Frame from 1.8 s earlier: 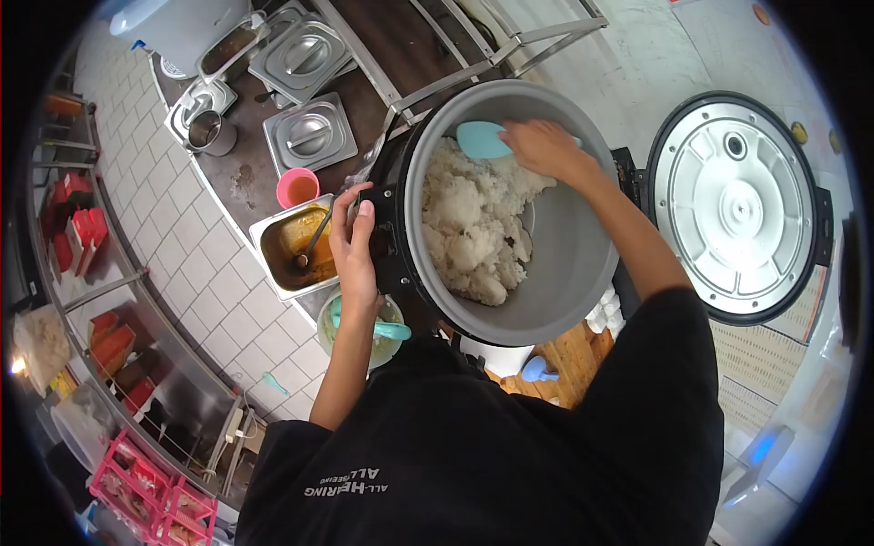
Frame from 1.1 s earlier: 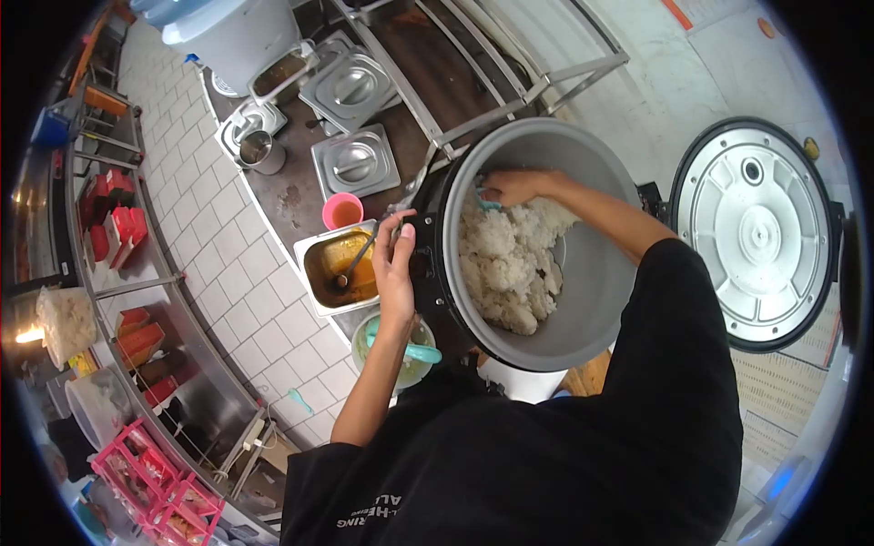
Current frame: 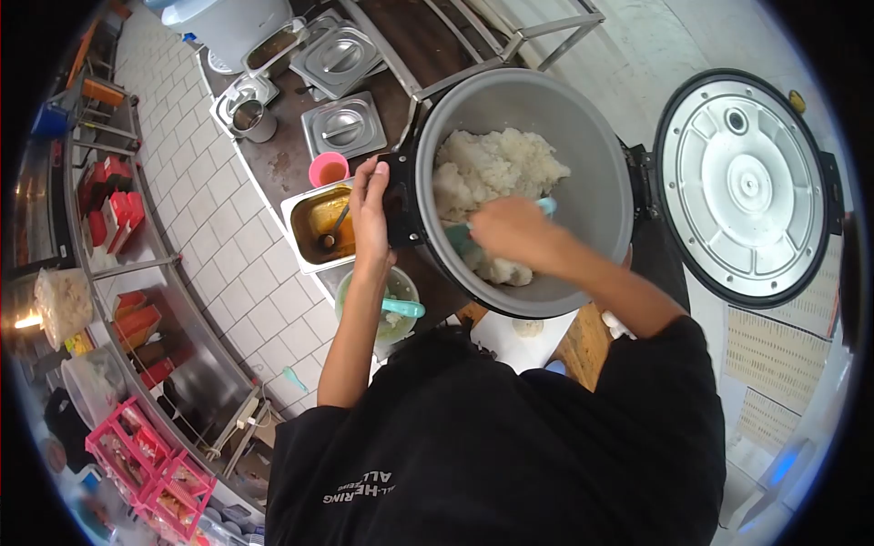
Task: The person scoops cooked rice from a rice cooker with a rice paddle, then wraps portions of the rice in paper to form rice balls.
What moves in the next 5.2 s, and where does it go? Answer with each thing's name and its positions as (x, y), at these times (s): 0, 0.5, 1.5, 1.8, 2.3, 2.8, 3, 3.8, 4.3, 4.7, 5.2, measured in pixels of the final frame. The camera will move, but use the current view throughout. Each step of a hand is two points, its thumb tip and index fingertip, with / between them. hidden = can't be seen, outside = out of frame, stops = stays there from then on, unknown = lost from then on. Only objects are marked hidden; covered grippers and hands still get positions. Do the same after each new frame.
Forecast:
teal rice paddle: (471, 233) (467, 169) (458, 172) (508, 213) (497, 190) (465, 188) (489, 172) (474, 209) (550, 217) (523, 240) (542, 204)
right hand: (482, 235)/(488, 236) (467, 158)/(477, 168) (463, 180)/(475, 179) (518, 214)/(532, 214) (518, 186)/(517, 186) (492, 190)/(500, 190) (495, 176)/(503, 179) (491, 198)/(505, 193) (549, 210)/(564, 211) (522, 244)/(536, 251) (510, 230)/(516, 245)

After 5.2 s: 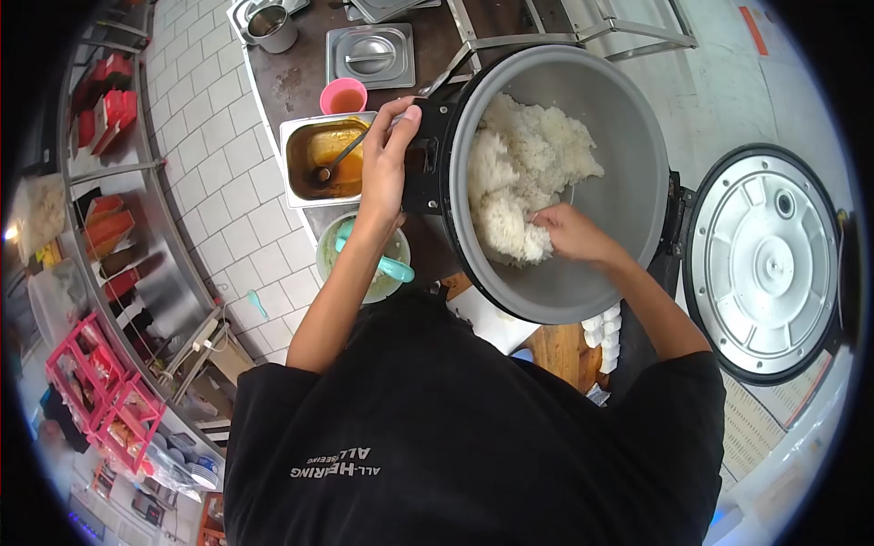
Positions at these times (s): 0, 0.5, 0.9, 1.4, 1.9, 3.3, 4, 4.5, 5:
teal rice paddle: (571, 201) (614, 166) (505, 219) (501, 229) (540, 201) (545, 175) (565, 172) (524, 195) (516, 195)
right hand: (532, 219)/(532, 235) (635, 193)/(641, 192) (523, 219)/(529, 214) (507, 225)/(513, 227) (558, 198)/(558, 198) (582, 193)/(583, 202) (585, 171)/(594, 176) (521, 192)/(527, 200) (535, 193)/(540, 200)

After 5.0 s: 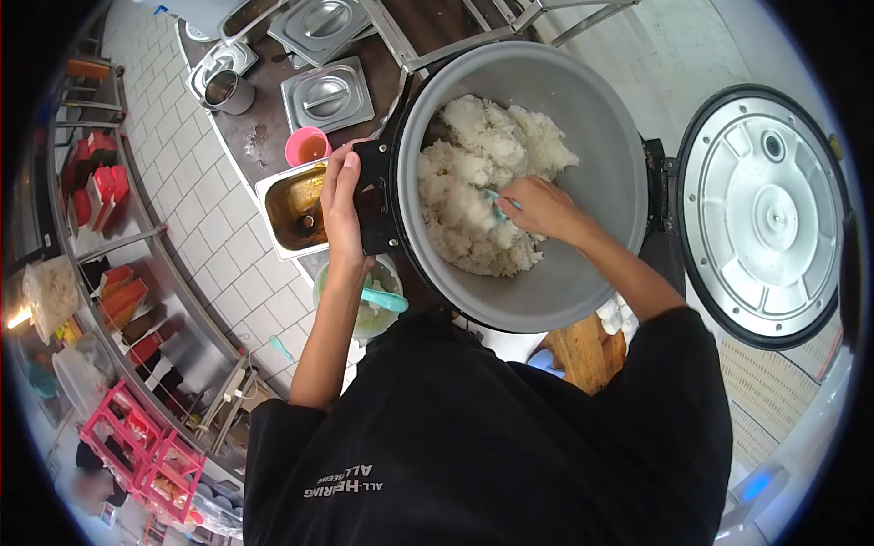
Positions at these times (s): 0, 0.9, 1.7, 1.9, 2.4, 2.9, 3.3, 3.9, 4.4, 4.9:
teal rice paddle: (497, 202) hidden (544, 175) (585, 154) (563, 197) (550, 168) stops
blue rice mold scoop: (544, 362) (544, 362) (544, 362) (544, 362) (544, 362) (544, 362) (544, 362) (595, 361) (498, 196) (450, 215)
left hand: (348, 154)/(365, 143) (352, 155)/(371, 145) (350, 153)/(364, 145) (351, 154)/(366, 149) (347, 151)/(368, 149) (443, 338)/(439, 325) (515, 383)/(515, 372) (430, 350)/(425, 343) (365, 149)/(355, 137) (365, 159)/(356, 140)
right hand: (508, 200)/(515, 205) (541, 162)/(542, 169) (595, 224)/(578, 198) (627, 231)/(623, 209) (635, 235)/(626, 221) (512, 439)/(519, 434) (541, 401)/(540, 398) (602, 384)/(612, 371) (535, 212)/(539, 209) (485, 250)/(486, 248)

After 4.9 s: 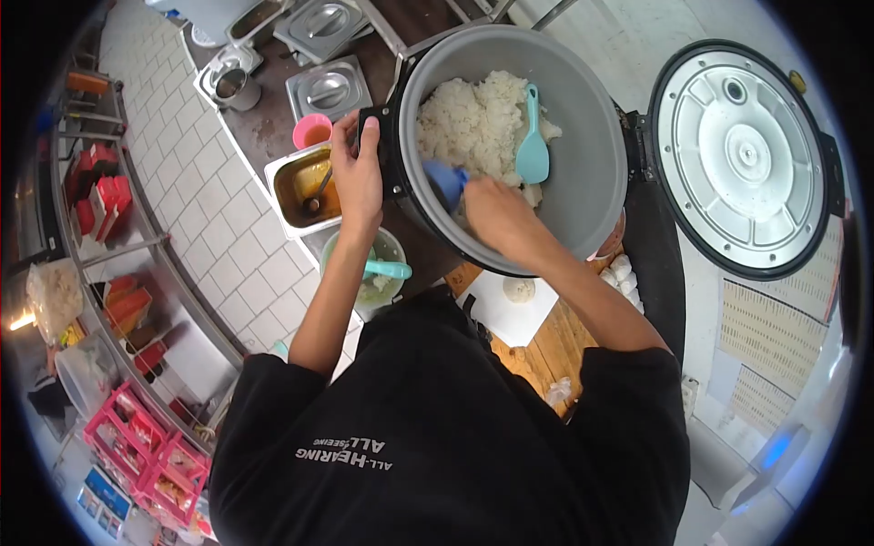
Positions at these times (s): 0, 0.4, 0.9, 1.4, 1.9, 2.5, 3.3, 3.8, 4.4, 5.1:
blue rice mold scoop: (447, 183) (456, 161) (449, 184) (473, 194) (440, 164) (482, 163) (475, 161) stops
white wrapping paper sheet: (512, 304) (512, 304) (512, 304) (512, 304) (512, 304) (512, 304) (531, 299) (506, 284) (507, 283) (506, 294)
molded rice portion: hidden hidden hidden (454, 199) (424, 170) (458, 165) (454, 171) stops
left hand: (371, 120)/(362, 110) (370, 120)/(365, 113) (369, 121)/(365, 114) (369, 121)/(366, 115) (367, 122)/(365, 117) (344, 140)/(343, 132) (535, 345)/(531, 335) (512, 246)/(516, 236) (472, 301)/(461, 290) (516, 257)/(523, 253)
right hand: (481, 205)/(482, 206) (496, 176)/(488, 148) (484, 194)/(483, 191) (506, 194)/(504, 192) (476, 181)/(478, 185) (552, 159)/(555, 160) (548, 287)/(555, 288) (554, 286)/(561, 277) (510, 340)/(514, 345) (549, 286)/(551, 273)

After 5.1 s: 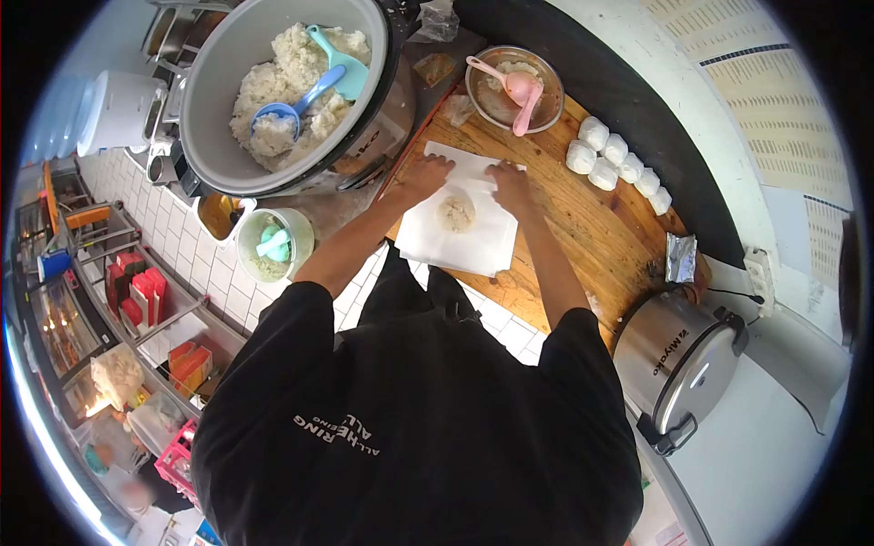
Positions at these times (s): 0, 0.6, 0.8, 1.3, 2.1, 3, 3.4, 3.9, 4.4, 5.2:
white wrapping paper sheet: (460, 218) (451, 228) (451, 228) (460, 212) (458, 216) (459, 215) (467, 221) (515, 209) (560, 242) (606, 226)
left hand: (438, 173)/(444, 166) (434, 262)/(442, 251) (426, 265)/(431, 257) (444, 205)/(442, 198) (437, 207)/(435, 203) (433, 203)/(439, 194) (450, 214)/(452, 200) (528, 235)/(516, 191) (569, 274)/(570, 231) (604, 204)/(599, 208)
right hand: (498, 188)/(493, 173) (468, 235)/(457, 223) (461, 232)/(462, 225) (474, 214)/(480, 206) (475, 218)/(481, 214) (478, 214)/(479, 204) (479, 232)/(485, 220) (559, 209)/(555, 202) (644, 249)/(635, 239) (605, 230)/(613, 220)

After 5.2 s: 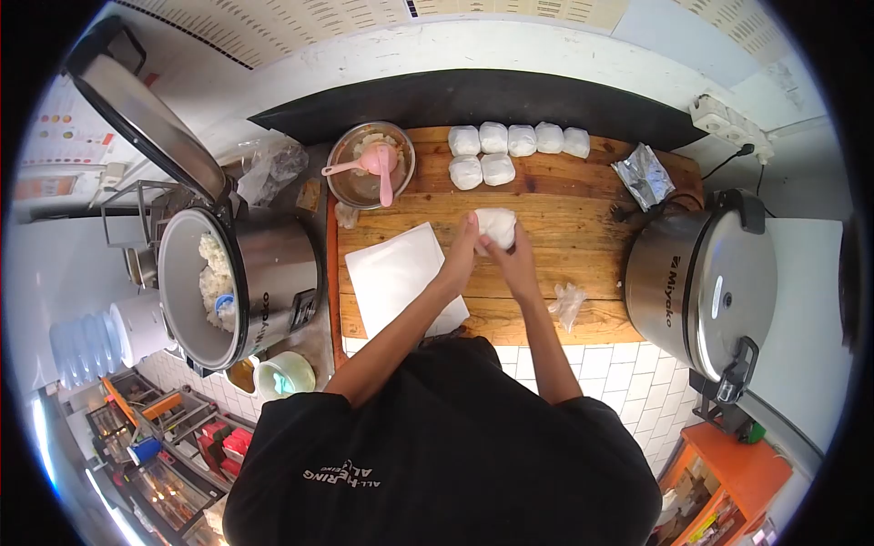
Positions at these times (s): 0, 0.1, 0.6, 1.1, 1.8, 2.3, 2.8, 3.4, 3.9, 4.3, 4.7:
blue rice mold scoop: (225, 304) (225, 304) (225, 304) (225, 304) (240, 298) (212, 314) (230, 305) (393, 294) (398, 286) (402, 265) (199, 280)
white wrapping paper sheet: (494, 228) (506, 209) (529, 170) (517, 176) stops
molded rice portion: (230, 317) (230, 317) (230, 317) (230, 317) (230, 319) (207, 329) (221, 320) (300, 304) (356, 293) (392, 285) (392, 285)
left hand: (467, 215)/(486, 213) (460, 195)/(477, 195) (364, 293)/(371, 291) (396, 335)/(380, 297) (396, 333)/(380, 296) (393, 331)/(383, 296) (401, 328)/(386, 294) (397, 331)/(367, 290) (395, 330)/(364, 289) (369, 349)/(359, 327) (208, 389)/(209, 386)
right hand: (487, 236)/(496, 218) (504, 212)/(506, 201) (524, 161)/(545, 165) (322, 216)/(332, 212) (242, 299)/(254, 288) (214, 314)/(218, 307) (239, 320)/(245, 310) (420, 305)/(394, 288) (427, 299)/(396, 285) (412, 290)/(418, 259) (207, 279)/(211, 268)

